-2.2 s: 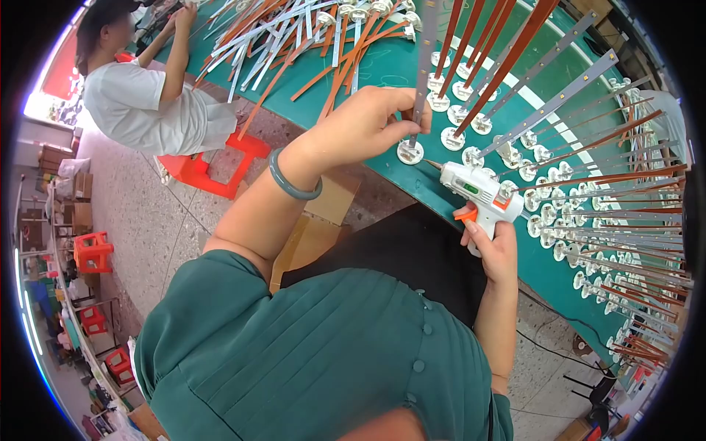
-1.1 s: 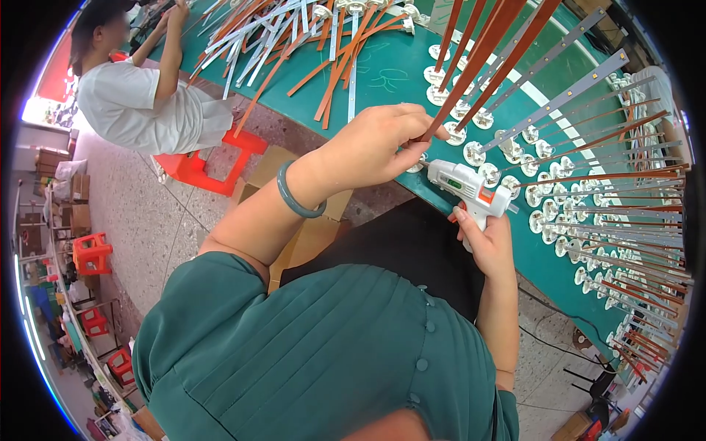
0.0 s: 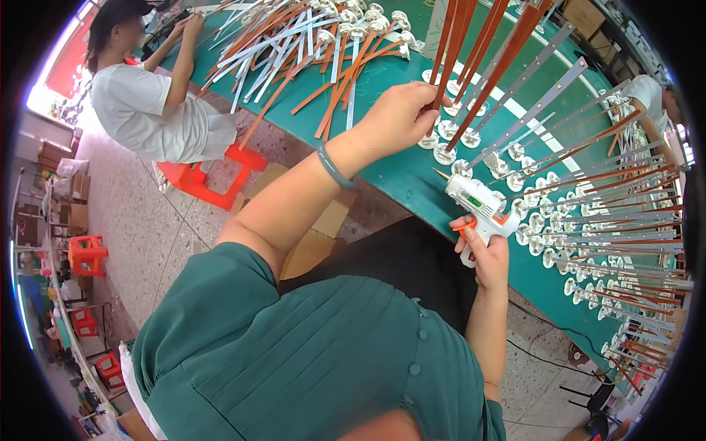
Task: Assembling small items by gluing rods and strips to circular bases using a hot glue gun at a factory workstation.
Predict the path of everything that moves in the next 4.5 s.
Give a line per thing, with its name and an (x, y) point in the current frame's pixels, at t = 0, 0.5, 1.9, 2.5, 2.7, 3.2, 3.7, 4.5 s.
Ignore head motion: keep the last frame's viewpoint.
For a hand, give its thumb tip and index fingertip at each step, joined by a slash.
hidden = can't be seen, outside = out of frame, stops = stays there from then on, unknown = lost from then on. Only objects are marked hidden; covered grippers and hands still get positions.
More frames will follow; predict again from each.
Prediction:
white hot glue gun: (481, 205) (483, 208) (469, 206) (457, 207) (453, 202) (445, 196) (445, 192) (454, 198)
LED strip with round white base: (447, 71) (447, 91) stops
LED strip with round white base: hidden hidden (441, 100) (416, 99) (421, 102) (431, 102) (425, 101) (415, 99)
left hand: (434, 112)/(445, 104) (382, 73)/(382, 56) (415, 140)/(414, 132) (403, 146)/(414, 143) (401, 150)/(413, 145) (404, 149)/(414, 145) (402, 147)/(408, 146) (407, 143)/(415, 145)
right hand: (466, 229)/(464, 218) (471, 236)/(468, 220) (459, 234)/(459, 219) (449, 232)/(448, 216) (444, 227)/(444, 214) (436, 218)/(437, 208) (435, 213)/(439, 209) (444, 222)/(444, 211)

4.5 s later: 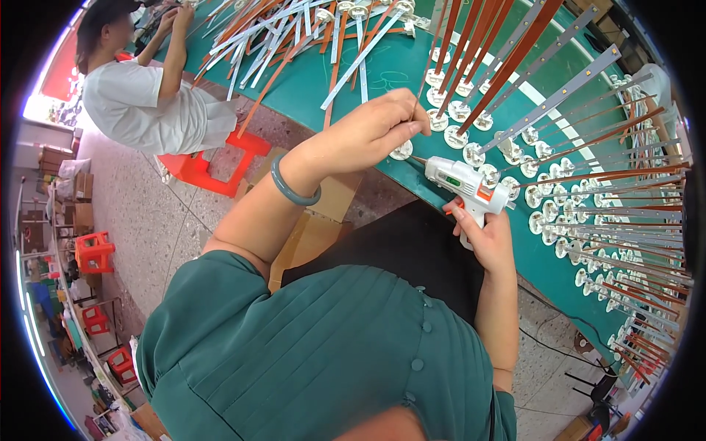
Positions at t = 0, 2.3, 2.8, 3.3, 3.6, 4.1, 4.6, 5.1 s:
white hot glue gun: (466, 184) hidden (492, 189) (493, 187) (490, 188) (473, 196) (451, 192) (445, 185)
LED strip with round white base: (424, 79) (431, 44) stops
LED strip with round white base: (359, 60) (359, 60) (366, 51) outside (312, 25) (423, 76) (425, 80) (419, 81)
left hand: (416, 127)/(424, 128) (401, 120)/(419, 113) (359, 62)/(350, 49) (326, 1)/outside (324, 25)/(337, 24) (401, 138)/(397, 133) (402, 141)/(400, 137) (401, 142)/(401, 139)

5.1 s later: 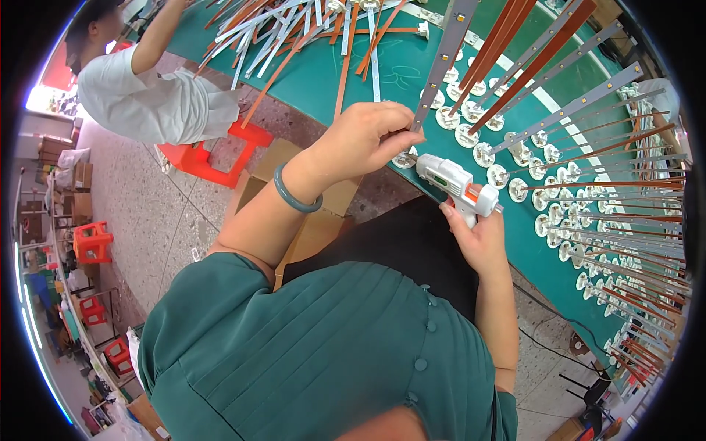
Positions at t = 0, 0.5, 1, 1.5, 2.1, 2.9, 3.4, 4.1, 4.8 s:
white hot glue gun: (455, 184) (467, 186) (469, 186) (467, 181) (496, 197) (507, 201) (506, 202) (506, 203) (471, 196)
LED strip with round white base: (436, 77) (440, 75) (453, 75) (457, 81) (467, 68) (489, 71) stops
LED strip with round white base: (377, 39) (377, 39) (377, 39) (377, 39) (377, 39) (384, 28) outside (375, 58) (436, 80)
left hand: (414, 138)/(413, 135) (411, 136)/(415, 131) (419, 136)/(433, 132) (420, 139)/(430, 137) (437, 128)/(448, 126) (380, 55)/(373, 41) outside (362, 8)/outside (422, 145)/(426, 140)
right hand: (445, 209)/(450, 201) (455, 211)/(458, 200) (459, 209)/(459, 197) (456, 202)/(458, 197) (478, 223)/(479, 211) (491, 229)/(490, 212) unknown

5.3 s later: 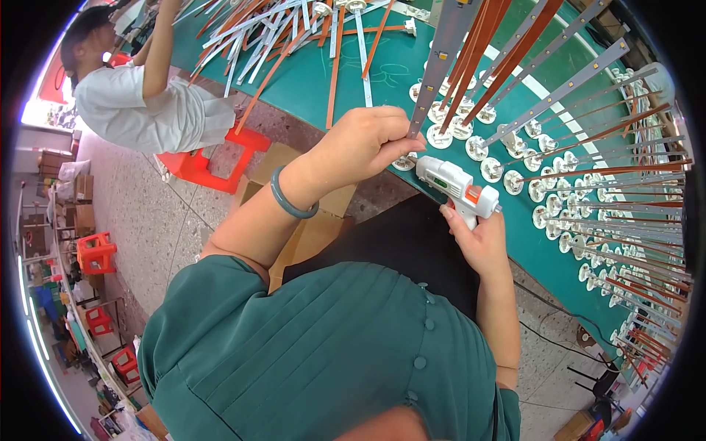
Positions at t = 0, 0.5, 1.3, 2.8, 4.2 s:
white hot glue gun: (456, 185) (460, 183) (462, 184) (492, 185) (491, 189)
LED strip with round white base: (434, 79) (420, 78) (442, 85) (420, 18) (418, 25)
left hand: (412, 148)/(415, 143) (412, 146)/(414, 144) (414, 146)/(427, 140) (417, 46)/(424, 32) outside
right hand: (446, 210)/(452, 202) (450, 209)/(454, 200) (451, 210)/(454, 197) (479, 214)/(476, 199) (479, 219)/(474, 201)

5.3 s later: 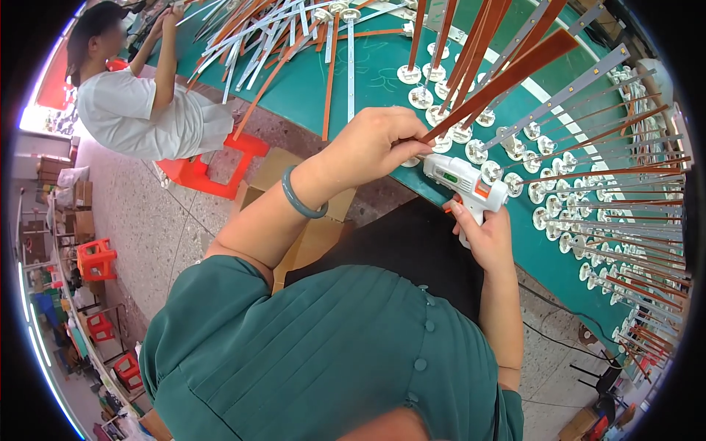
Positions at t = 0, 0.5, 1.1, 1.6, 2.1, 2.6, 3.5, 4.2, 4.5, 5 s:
white hot glue gun: (464, 182) (463, 179) (472, 188) (461, 179) (463, 179) (493, 188) (498, 189) (506, 195) (508, 197) (537, 281)
LED strip with round white base: (485, 96) (450, 80) (445, 83) (443, 83) (457, 90) (385, 36) (394, 24) stops
left hand: (426, 149)/(425, 144) (422, 144)/(423, 138) (413, 143)/(430, 137) (412, 145)/(428, 142) (410, 148)/(427, 144) (389, 65)/(402, 57) (396, 107)/(405, 87) (133, 91)/(147, 78) (21, 239)/(21, 237) (337, 70)/(336, 47)
right hand: (454, 205)/(454, 195) (454, 203)/(455, 199) (464, 212)/(462, 199) (453, 204)/(454, 195) (457, 201)/(457, 198) (482, 214)/(477, 200) (485, 219)/(480, 203) (487, 221)/(482, 202) (492, 223)/(485, 202) (519, 293)/(522, 270)

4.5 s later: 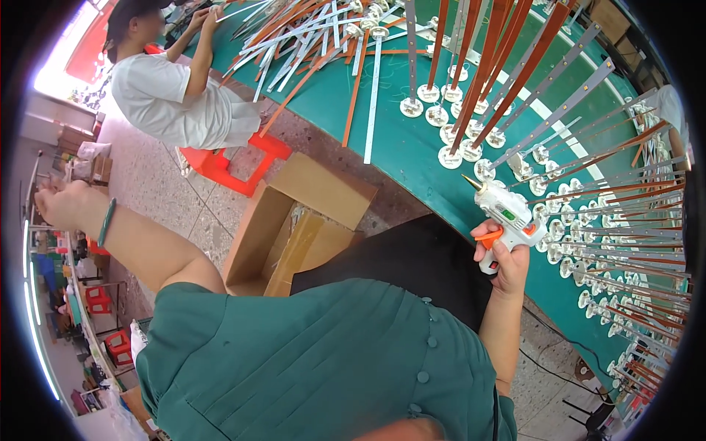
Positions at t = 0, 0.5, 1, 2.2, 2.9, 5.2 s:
white hot glue gun: (507, 212) (528, 300) (586, 357) (592, 354) stops
LED strip with round white base: (438, 46) (438, 46) (438, 46) (438, 46) (393, 29) (457, 22)
left hand: (41, 187)/(41, 184) (364, 83)/(366, 62) (387, 78)/(390, 73) (391, 53)/(393, 54) (398, 50)/(396, 33) unknown
right hand: (494, 240)/(490, 221) (515, 314)/(521, 293) (582, 363)/(588, 356) (471, 246)/(476, 237) (424, 203)/(425, 191) (408, 155)/(433, 121)

